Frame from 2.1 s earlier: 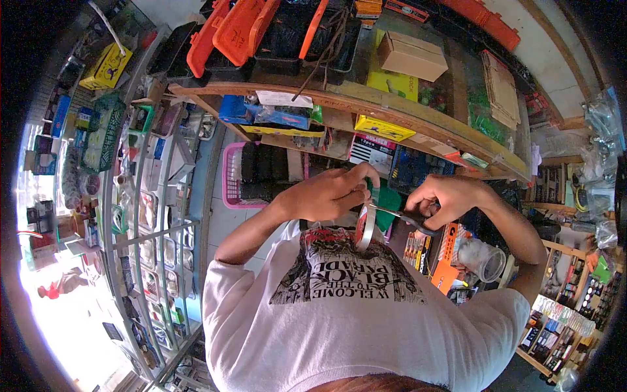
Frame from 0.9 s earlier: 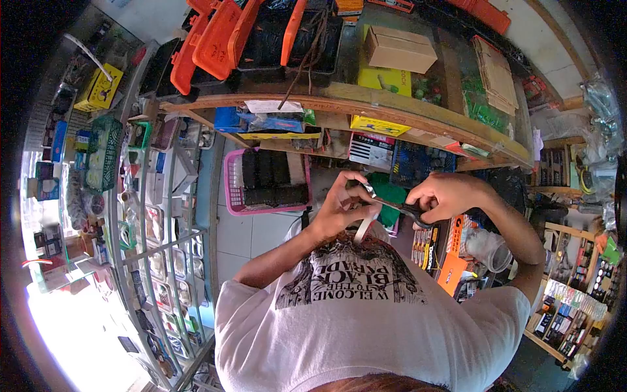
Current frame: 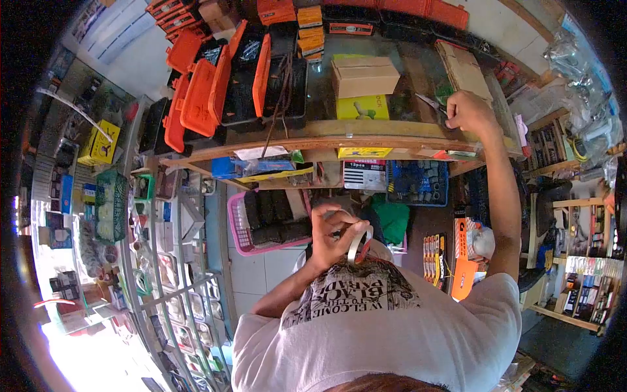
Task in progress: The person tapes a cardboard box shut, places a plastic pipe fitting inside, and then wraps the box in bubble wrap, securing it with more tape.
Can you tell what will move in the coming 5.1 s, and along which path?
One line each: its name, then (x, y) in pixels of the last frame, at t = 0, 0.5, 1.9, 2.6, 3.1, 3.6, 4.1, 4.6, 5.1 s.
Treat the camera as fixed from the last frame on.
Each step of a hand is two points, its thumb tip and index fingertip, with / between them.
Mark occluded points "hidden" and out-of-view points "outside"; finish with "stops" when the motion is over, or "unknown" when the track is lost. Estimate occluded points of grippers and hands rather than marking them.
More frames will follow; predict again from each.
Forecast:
roll of clear tape: (359, 246) (349, 190) (382, 103) stops
left hand: (359, 226)/(338, 207) (333, 179)/(302, 173) (325, 89)/(333, 71) (318, 95)/(340, 80) (316, 90)/(338, 77) (315, 93)/(337, 80) (316, 97)/(338, 84) (315, 94)/(339, 77) (321, 92)/(343, 79)
right hand: (451, 123)/(454, 116) (355, 227)/(358, 204) (360, 84)/(350, 53) (351, 70)/(359, 74) (360, 58)/(360, 67) (364, 63)/(361, 63) (364, 71)/(359, 65) stops

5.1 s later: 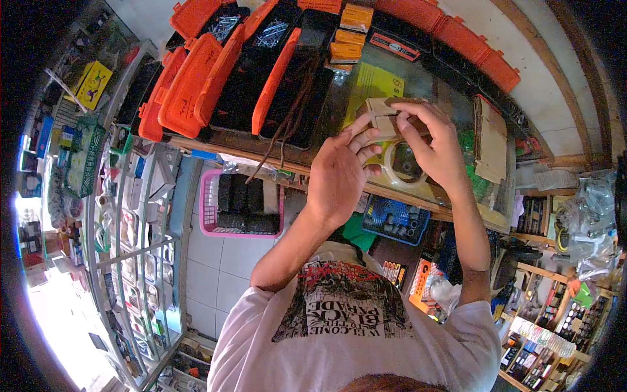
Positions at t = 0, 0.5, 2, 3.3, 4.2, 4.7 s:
left hand: (341, 131)/(372, 117) (339, 131)/(370, 118) (339, 133)/(369, 119) (365, 113)/(370, 121) (365, 113)/(372, 120) (371, 116)/(381, 123)
right hand: (402, 123)/(398, 107) (402, 125)/(397, 109) (392, 144)/(382, 115) (391, 147)/(380, 117) (388, 152)/(388, 118) (390, 152)/(393, 115)

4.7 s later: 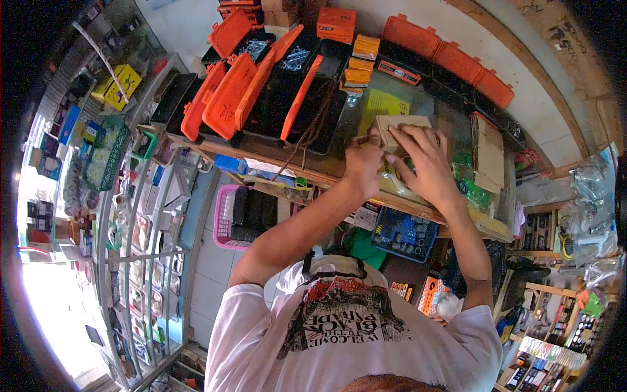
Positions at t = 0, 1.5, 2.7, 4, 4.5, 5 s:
small cardboard box: (401, 131) (442, 117) (451, 124) stops
black bubble wrap sheet: hidden (489, 269) (489, 269) (519, 290) (483, 315) (499, 307)
left hand: (378, 130)/(386, 135) (337, 194)/(339, 195) (361, 289)/(363, 274) (419, 313)/(424, 297) (495, 320)/(510, 321) (546, 306)/(535, 298)
right hand: (394, 159)/(396, 127) (450, 132)/(452, 107) (452, 272)/(462, 271) (517, 310)/(528, 297) (504, 317)/(496, 306) (482, 337)/(512, 333)

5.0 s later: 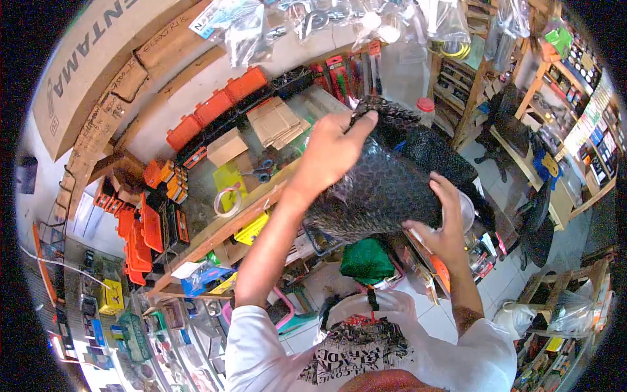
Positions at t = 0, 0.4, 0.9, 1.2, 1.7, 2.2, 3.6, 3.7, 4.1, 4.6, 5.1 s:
black-handled scissors: (261, 171) (261, 171) (261, 171) (261, 171) (261, 171) (261, 171) (331, 324) (332, 322) (337, 319) (340, 319) (342, 321)
black bubble wrap sheet: (372, 186) (355, 164) (321, 215) (277, 247) (280, 259) (290, 317) (311, 310) stops
left hand: (374, 117)/(368, 133) (263, 102)/(282, 102) (311, 267)/(307, 250) (282, 329)/(291, 287) (293, 323)/(294, 316) (310, 343)/(314, 340) (320, 332)/(308, 322) (325, 335)/(319, 326) (327, 329)/(324, 323) (322, 324)/(320, 320) (323, 325)/(322, 321)
right hand: (407, 226)/(433, 180) (426, 131)/(413, 133) (356, 171)/(353, 166) (300, 191)/(298, 195) (255, 201)/(263, 192) (265, 166)/(259, 155) (327, 318)/(334, 329) (328, 317)/(335, 328) (333, 318)/(338, 324) (339, 321)/(343, 324) (342, 324)/(345, 325)

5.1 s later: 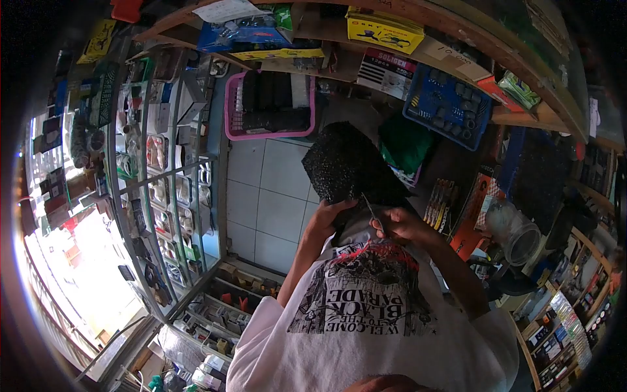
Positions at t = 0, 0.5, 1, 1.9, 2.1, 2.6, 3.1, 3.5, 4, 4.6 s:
black-handled scissors: (374, 217) (371, 211) (366, 204) (365, 199) (364, 198) (365, 194) (368, 191) (368, 189) (400, 167) (390, 173)
black bubble wrap sheet: (350, 167) (345, 165) (346, 164) (350, 164) (350, 164) (355, 165) (355, 165) (354, 165) (350, 137) (346, 138)
left hand: (352, 204)/(351, 194) (348, 201)/(350, 192) (349, 199)/(351, 195) (346, 218)/(354, 202) (352, 207)/(355, 196) (358, 216)/(360, 200) (359, 223)/(359, 203) (339, 196)/(346, 189) (342, 156)/(339, 151) (348, 152)/(341, 149)
right hand: (376, 226)/(373, 224) (376, 219)/(373, 223) (372, 217)/(367, 216) (364, 211)/(365, 215) (364, 210)/(365, 214) (362, 205)/(369, 213) (367, 197)/(374, 210) (367, 203)/(368, 204) (391, 171)/(396, 164) (380, 174)/(388, 174)

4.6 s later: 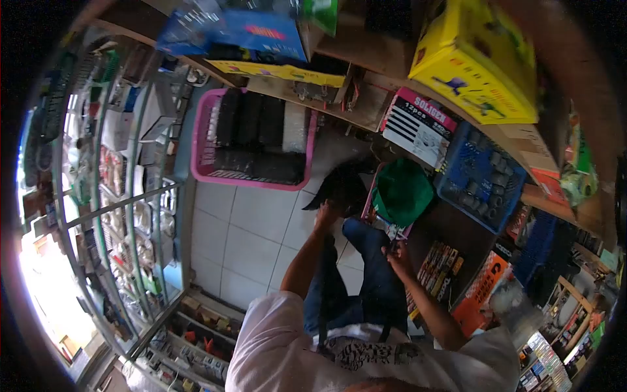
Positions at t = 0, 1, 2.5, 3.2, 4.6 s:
black-handled scissors: (394, 245) (390, 235) hidden hidden outside
black bubble wrap sheet: (340, 189) (347, 180) outside (240, 370) (364, 367)
left hand: (341, 208)/(332, 201) (340, 197)/(337, 196) (231, 387)/(231, 387) (99, 369)/(75, 335) (272, 373)/(314, 385)
right hand: (383, 247)/(391, 246) (376, 242)/(386, 233) (456, 359)/(413, 324) (405, 333)/(396, 295) outside/(370, 385)

